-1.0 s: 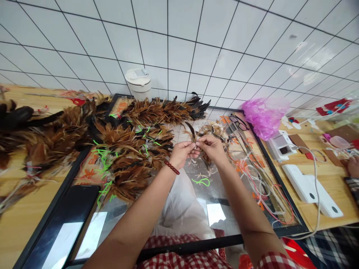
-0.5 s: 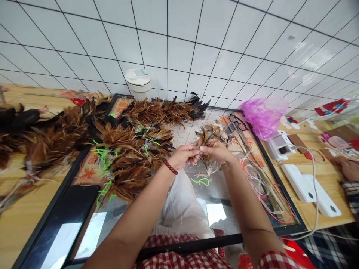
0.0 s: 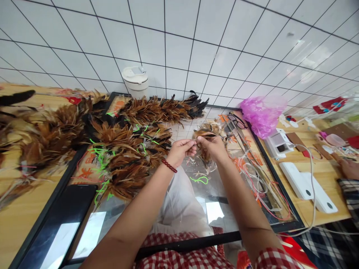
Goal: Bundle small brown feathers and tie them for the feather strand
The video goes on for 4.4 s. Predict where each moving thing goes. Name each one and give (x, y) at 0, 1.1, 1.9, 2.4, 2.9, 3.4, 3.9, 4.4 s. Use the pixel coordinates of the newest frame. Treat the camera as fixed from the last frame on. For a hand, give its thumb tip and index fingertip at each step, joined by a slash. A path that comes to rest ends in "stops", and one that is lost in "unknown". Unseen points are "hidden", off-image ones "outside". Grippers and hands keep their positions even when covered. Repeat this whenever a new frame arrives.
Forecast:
small bunch of brown feathers: (201, 135) (191, 130) (176, 128) (181, 129) (182, 129) (183, 130) (188, 130) (195, 132)
left hand: (196, 142)/(195, 145) (194, 139)/(194, 142) (182, 132)/(182, 135) (188, 136)/(188, 138) (189, 136)/(188, 139) (189, 136)/(188, 139) (192, 138)/(192, 141) (194, 142)/(194, 145)
right hand: (198, 139)/(198, 141) (194, 140)/(195, 140) (192, 147)/(188, 148) (199, 139)/(196, 140) (200, 140)/(196, 134) (197, 141)/(196, 142) (199, 142)/(199, 144) (199, 141)/(199, 141)

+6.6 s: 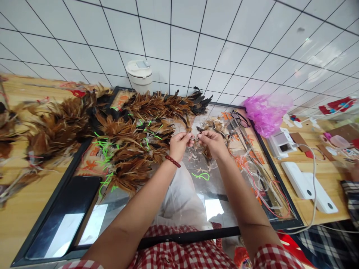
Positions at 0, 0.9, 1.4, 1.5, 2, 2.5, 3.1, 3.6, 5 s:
small bunch of brown feathers: (188, 126) (196, 131) (202, 131) (202, 132) (192, 131) (193, 128) (179, 124) (182, 124) (193, 129)
left hand: (194, 133)/(193, 136) (200, 140)/(199, 142) (200, 142)/(203, 145) (200, 142)/(203, 145) (196, 138)/(196, 139) (196, 137)/(196, 138) (187, 130)/(186, 132) (189, 130)/(189, 133) (195, 137)/(194, 139)
right hand: (198, 135)/(200, 137) (202, 137)/(199, 134) (199, 138)/(204, 142) (199, 138)/(205, 142) (194, 148)/(199, 124) (196, 140)/(196, 133) (203, 140)/(202, 143) (198, 140)/(195, 141) (198, 134)/(200, 128)

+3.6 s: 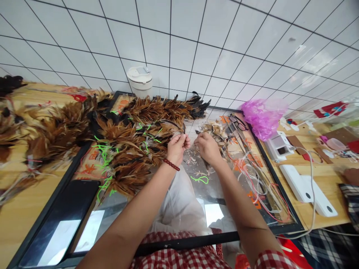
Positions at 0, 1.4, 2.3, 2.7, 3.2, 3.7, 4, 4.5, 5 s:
small bunch of brown feathers: (181, 128) (192, 132) (197, 137) (201, 136) (195, 133) (178, 125) (182, 126) (187, 128) (197, 134)
left hand: (188, 134)/(188, 137) (194, 140)/(192, 142) (198, 145)/(196, 148) (200, 147)/(201, 150) (196, 141)/(196, 143) (183, 131)/(184, 134) (186, 132)/(186, 136) (190, 135)/(191, 138) (200, 142)/(198, 145)
right hand: (197, 143)/(193, 144) (197, 137)/(199, 131) (197, 146)/(198, 146) (197, 143)/(201, 147) (193, 145)/(195, 129) (202, 149)/(201, 150) (203, 139)/(205, 139) (203, 139)/(205, 133) (199, 137)/(202, 133)

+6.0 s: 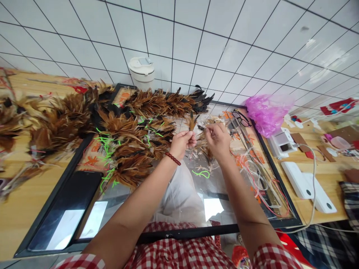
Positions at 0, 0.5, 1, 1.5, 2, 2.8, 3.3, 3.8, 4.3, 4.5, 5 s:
small bunch of brown feathers: (191, 123) (193, 125) (194, 121) (189, 122) (198, 129) (189, 121) (181, 120) (183, 120) (196, 126) (199, 129) (179, 118)
brown feather tuft with pale quills: hidden hidden hidden hidden hidden (205, 133) (203, 166) stops
left hand: (194, 131)/(194, 134) (195, 132)/(193, 134) (196, 131)/(195, 135) (191, 129)/(192, 132) (198, 139)/(197, 144) (191, 129)/(191, 133) (185, 126)/(186, 130) (188, 127)/(188, 132) (195, 134)/(195, 137) (197, 138)/(197, 142) (183, 126)/(184, 130)
right hand: (207, 131)/(204, 130) (197, 140)/(193, 137) (198, 137)/(196, 136) (197, 141)/(194, 141) (201, 136)/(197, 135) (208, 129)/(209, 133) (206, 138)/(204, 138) (201, 136)/(199, 136) (200, 137)/(197, 138) (200, 137)/(198, 138) (201, 141)/(193, 137)

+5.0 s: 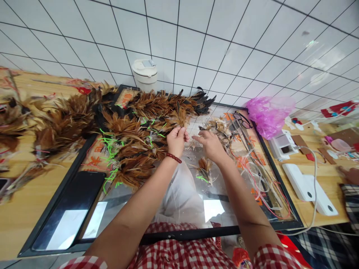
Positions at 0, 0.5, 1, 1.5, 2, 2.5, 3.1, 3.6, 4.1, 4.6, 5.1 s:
small bunch of brown feathers: (181, 120) (183, 121) (193, 126) (198, 128) (204, 132) (202, 128) (189, 122) (192, 123) (193, 124) (190, 123) (194, 124)
left hand: (185, 127)/(186, 132) (187, 128)/(188, 132) (197, 133)/(197, 137) (202, 137)/(200, 140) (205, 141)/(202, 145) (201, 135)/(200, 141) (193, 129)/(193, 134) (195, 131)/(195, 135) (196, 132)/(196, 135) (193, 130)/(193, 135) (198, 133)/(197, 137)
right hand: (203, 143)/(194, 138) (197, 148)/(195, 150) (204, 138)/(198, 136) (203, 138)/(200, 134) (203, 142)/(203, 143) (206, 133)/(206, 137) (204, 138)/(206, 138) (201, 139)/(201, 140) (203, 139)/(199, 138) (205, 138)/(203, 133) (204, 137)/(201, 139)

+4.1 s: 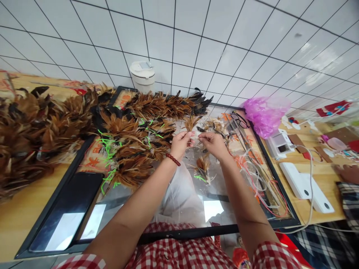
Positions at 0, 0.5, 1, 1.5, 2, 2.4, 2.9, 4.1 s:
small bunch of brown feathers: (190, 124) (187, 123) (192, 125) (188, 124) (186, 123) (194, 128) (183, 121) (191, 126)
left hand: (194, 132)/(194, 135) (191, 130)/(190, 135) (195, 133)/(195, 137) (192, 133)/(191, 138) (191, 130)/(190, 135) (199, 136)/(197, 140) (187, 128)/(187, 132) (195, 135)/(194, 140)
right hand: (201, 139)/(197, 138) (203, 138)/(200, 133) (201, 137)/(198, 139) (205, 136)/(201, 136) (202, 137)/(201, 138) (197, 137)/(198, 138) (191, 147)/(189, 148) (207, 148)/(204, 149)

